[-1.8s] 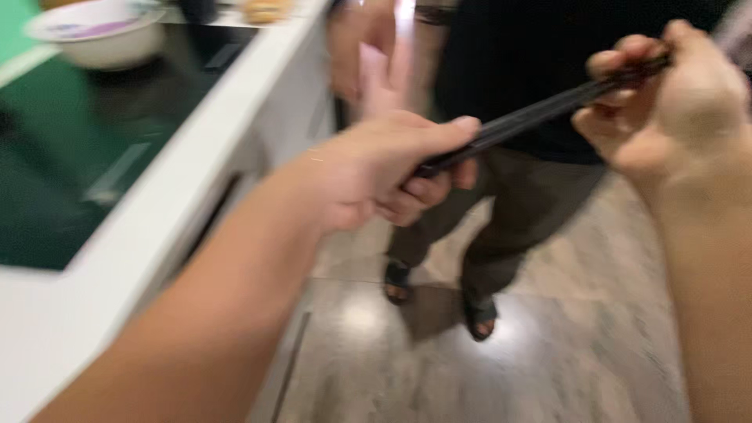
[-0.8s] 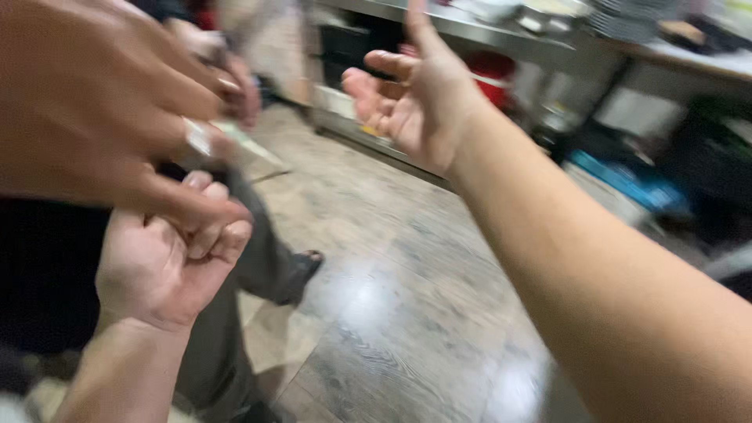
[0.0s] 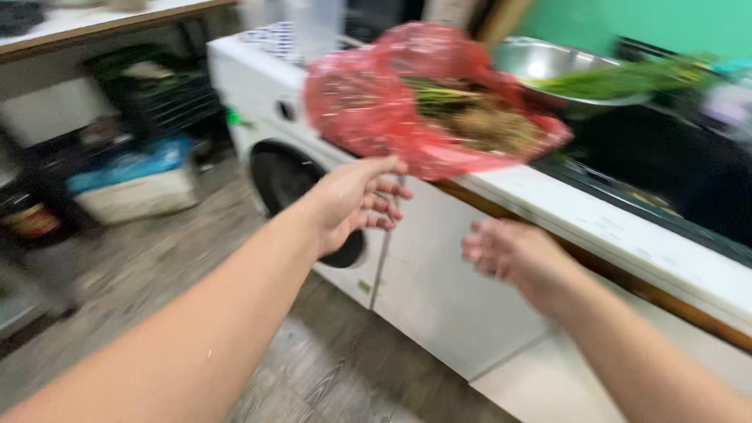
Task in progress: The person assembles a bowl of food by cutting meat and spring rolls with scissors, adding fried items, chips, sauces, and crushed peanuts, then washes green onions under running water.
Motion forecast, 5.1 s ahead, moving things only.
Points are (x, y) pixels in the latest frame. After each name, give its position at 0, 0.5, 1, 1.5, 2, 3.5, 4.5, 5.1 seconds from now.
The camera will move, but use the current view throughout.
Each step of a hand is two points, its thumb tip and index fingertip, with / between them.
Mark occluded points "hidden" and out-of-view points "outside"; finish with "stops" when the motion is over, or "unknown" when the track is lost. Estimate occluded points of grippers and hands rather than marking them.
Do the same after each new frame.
small bunch of green onions: hidden hidden hidden hidden hidden (584, 237) (588, 225) (597, 220)
left hand: (393, 161)/(405, 175) (645, 185)/(635, 201) (586, 200)/(565, 207) (578, 221)/(547, 205) (552, 230)/(543, 229) (616, 236)/(599, 229) (644, 195)/(635, 208) (644, 190)/(640, 200)
right hand: (489, 227)/(476, 233) (741, 224)/(717, 223) outside outside outside (615, 214)/(600, 219) (670, 174)/(655, 184) (649, 164)/(637, 180)

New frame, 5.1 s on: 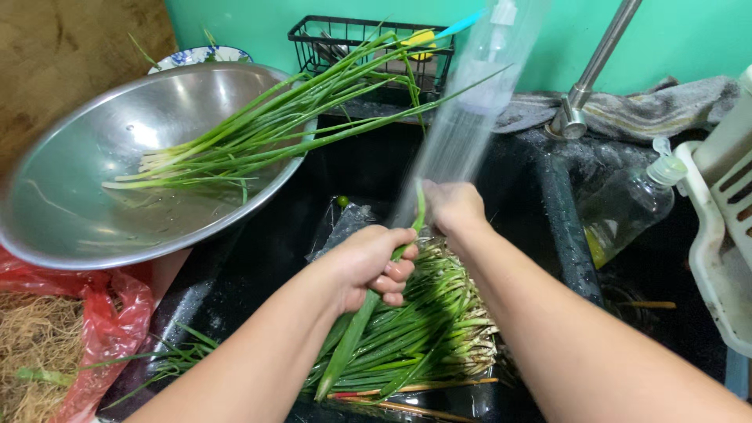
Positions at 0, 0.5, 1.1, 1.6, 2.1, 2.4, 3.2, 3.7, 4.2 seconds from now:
small bunch of green onions: (376, 288) (376, 278) (393, 267) (399, 252) (351, 228) (326, 263) (392, 250) (384, 239) (382, 238)
left hand: (412, 232)/(405, 254) (414, 231)/(410, 258) (434, 236)/(422, 260) (415, 202)/(422, 220) (393, 191)/(385, 208) (356, 228)/(352, 234) (426, 197)/(424, 200) (403, 213)/(389, 210) (407, 211)/(393, 213)
right hand: (421, 175)/(417, 200) (469, 178)/(458, 188) (455, 156)/(438, 176) (434, 152)/(419, 161) (477, 164)/(471, 163) (394, 237)/(391, 230) (434, 171)/(429, 181) (454, 140)/(443, 157) (468, 137)/(469, 150)

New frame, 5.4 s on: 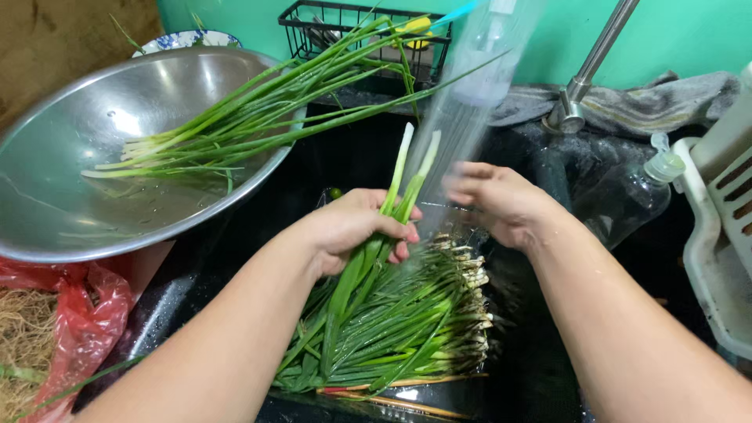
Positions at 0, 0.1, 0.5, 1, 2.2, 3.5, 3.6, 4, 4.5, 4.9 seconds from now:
small bunch of green onions: (374, 253) (374, 249) (375, 252) (388, 246) (436, 195) (408, 249) (407, 247) (403, 243) (390, 243) (375, 238)
left hand: (411, 228)/(418, 219) (413, 227)/(419, 214) (418, 215)/(414, 215) (461, 200)/(451, 211) (479, 86)/(488, 127) (461, 175)/(451, 199) (460, 177)/(448, 198) (456, 186)/(444, 210) (443, 196)/(427, 204) (424, 182)/(413, 203)
right hand: (458, 172)/(453, 167) (441, 174)/(432, 172) (446, 152)/(439, 160) (489, 128)/(468, 140) (512, 38)/(509, 49) (448, 142)/(449, 149) (444, 141)/(448, 156) (484, 107)/(487, 124) (457, 161)/(457, 161) (508, 104)/(493, 126)

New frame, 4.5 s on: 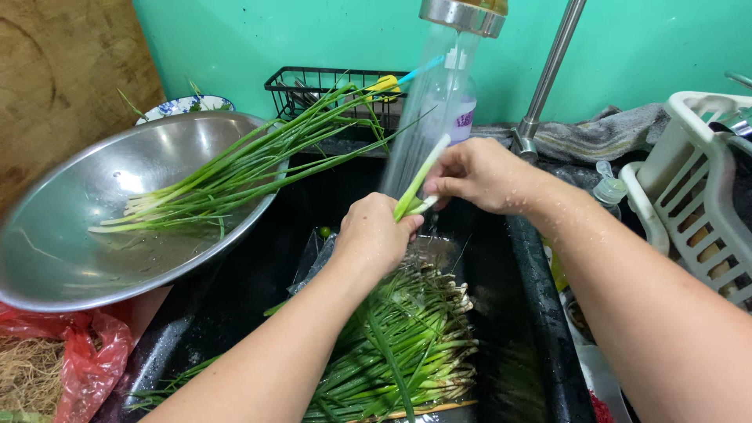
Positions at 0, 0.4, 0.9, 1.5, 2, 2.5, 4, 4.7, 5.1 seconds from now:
small bunch of green onions: (376, 270) (362, 266) (420, 161) (403, 89) (211, 164) (179, 177) stops
left hand: (419, 222)/(405, 231) (402, 211)/(394, 231) (416, 7)/(424, 47) (201, 48)/(203, 65) (98, 144)/(96, 147) (367, 243)/(365, 232) (400, 256)/(400, 262) (388, 251)/(390, 260) (388, 256)/(386, 263)
right hand: (428, 190)/(429, 191) (469, 139)/(459, 158) (425, 186)/(402, 204) (457, 246)/(468, 274) (420, 246)/(418, 249) (410, 249)/(402, 242) (398, 227)/(397, 231) (402, 226)/(399, 235) (433, 209)/(418, 239)

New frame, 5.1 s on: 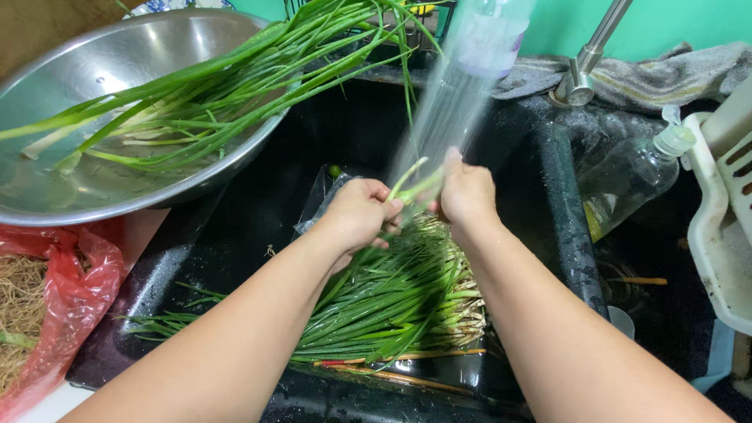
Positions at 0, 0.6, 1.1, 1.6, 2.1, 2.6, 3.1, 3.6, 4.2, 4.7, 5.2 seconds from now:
small bunch of green onions: (370, 229) (374, 228) (356, 225) (361, 227) (398, 210) (486, 232) (471, 247) (469, 246) (432, 227) (384, 221) (386, 225)
left hand: (399, 200)/(396, 207) (401, 196)/(395, 197) (385, 200)/(383, 199) (391, 187)/(395, 186) (422, 180)/(415, 182) (393, 175)/(392, 183) (384, 193)/(383, 209) (372, 196)/(368, 208) (410, 159)/(423, 167) stops
right hand: (452, 152)/(432, 184) (408, 178)/(408, 203) (542, 153)/(521, 163) (432, 164)/(424, 183) (478, 120)/(468, 122) (497, 105)/(499, 123) (500, 121)/(493, 141) (429, 162)/(436, 179) (448, 99)/(416, 119) (427, 115)/(413, 132) (433, 117)/(435, 133)

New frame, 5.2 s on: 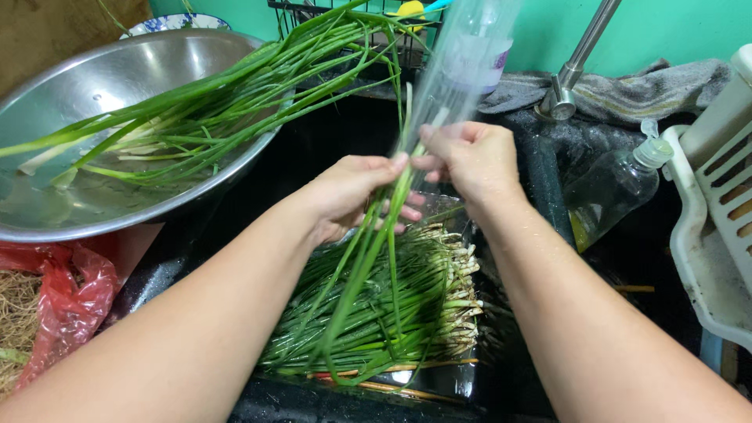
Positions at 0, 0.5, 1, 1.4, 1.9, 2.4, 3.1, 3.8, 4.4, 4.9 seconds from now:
small bunch of green onions: (378, 235) (371, 243) (353, 243) (421, 170) (439, 234) (281, 97) (265, 95) (207, 126) stops
large pile of green onions: (376, 308) (376, 308) (376, 308) (376, 308) (376, 308) (376, 308) (376, 308) (376, 308) (385, 315) (361, 300)
left hand: (400, 166)/(415, 182) (405, 196)/(408, 211) (410, 202)/(403, 216) (449, 67)/(457, 73) (473, 185)/(471, 194) (88, 13)/(110, 14) (312, 90)/(303, 66) (398, 162)/(403, 126) (389, 298)/(359, 287) (349, 279)/(336, 252)
right hand: (424, 131)/(426, 145) (420, 153)/(429, 151) (476, 136)/(460, 143) (464, 109)/(421, 118) (415, 302)/(423, 286) (449, 178)/(483, 161) (439, 53)/(437, 51) (426, 264)/(446, 308) (414, 274)/(419, 327) (390, 270)/(395, 295)

